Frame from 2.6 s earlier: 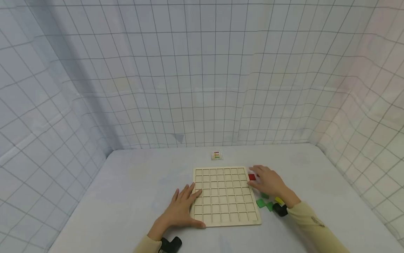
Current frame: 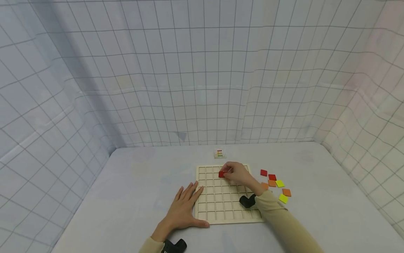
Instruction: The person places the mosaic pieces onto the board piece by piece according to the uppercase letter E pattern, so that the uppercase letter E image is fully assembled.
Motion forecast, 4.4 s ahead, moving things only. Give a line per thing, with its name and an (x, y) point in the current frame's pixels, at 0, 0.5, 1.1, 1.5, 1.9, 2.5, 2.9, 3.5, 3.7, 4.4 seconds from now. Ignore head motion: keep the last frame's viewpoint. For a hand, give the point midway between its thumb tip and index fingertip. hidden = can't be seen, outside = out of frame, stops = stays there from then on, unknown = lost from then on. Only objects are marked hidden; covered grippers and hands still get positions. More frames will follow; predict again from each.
right hand: (216, 174) (211, 173) (212, 175) (213, 175) (213, 176) (235, 176) (254, 172) (257, 175) stops

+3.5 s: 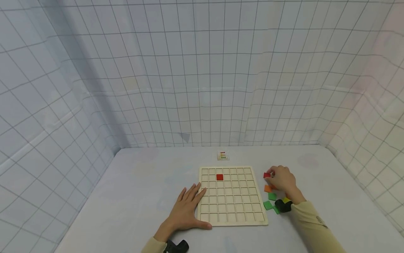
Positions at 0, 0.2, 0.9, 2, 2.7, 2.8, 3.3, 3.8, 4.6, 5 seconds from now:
red square tile: (267, 175) (266, 175) (264, 177) (235, 177) (227, 176) stops
right hand: (260, 177) (260, 177) (258, 177) (229, 177) (222, 175) (222, 175) (223, 175) (223, 176) (230, 178) (251, 176)

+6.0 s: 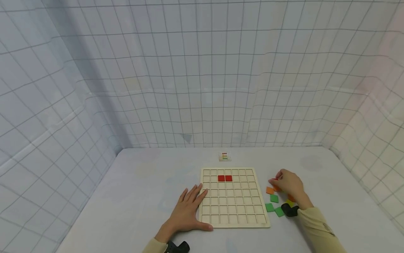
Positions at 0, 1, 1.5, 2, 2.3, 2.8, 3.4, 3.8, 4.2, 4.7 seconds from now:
red square tile: (276, 180) (272, 180) (268, 180) (259, 176) (246, 177) (237, 178) stops
right hand: (267, 181) (266, 182) (262, 181) (251, 176) (242, 176) (232, 176) (231, 176) (232, 177) (232, 177) (233, 182)

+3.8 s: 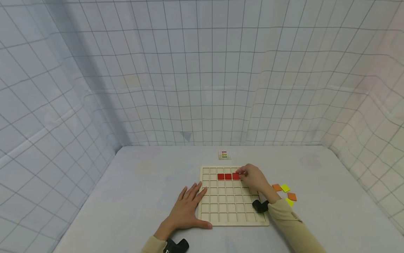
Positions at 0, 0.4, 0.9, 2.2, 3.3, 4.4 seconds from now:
yellow square tile: (285, 188) (285, 188) (285, 188) (285, 187) (281, 185) (263, 180)
right hand: (231, 175) (231, 176) (233, 180) (275, 186) (275, 186) (255, 182)

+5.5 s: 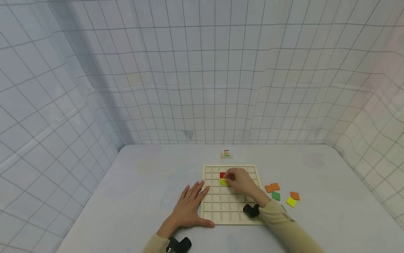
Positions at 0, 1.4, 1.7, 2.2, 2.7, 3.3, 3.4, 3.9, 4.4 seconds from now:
orange square tile: (270, 188) hidden hidden (269, 188) (269, 187) (268, 184) (268, 184) (270, 184) (264, 182)
right hand: (218, 180) (234, 187) (249, 186) (260, 190) (260, 188) (260, 185) (260, 185) (260, 185) (255, 183)

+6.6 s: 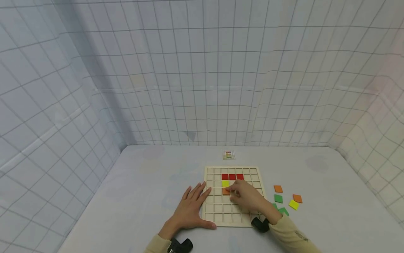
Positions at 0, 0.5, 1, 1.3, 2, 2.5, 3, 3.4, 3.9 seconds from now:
orange square tile: (278, 189) (278, 189) (278, 188) (278, 188) (278, 187) (274, 186) (274, 185) (266, 185) (244, 190)
right hand: (222, 194) (230, 196) (255, 189) (266, 189) (272, 190) (269, 188) (268, 188) (258, 186) (238, 191)

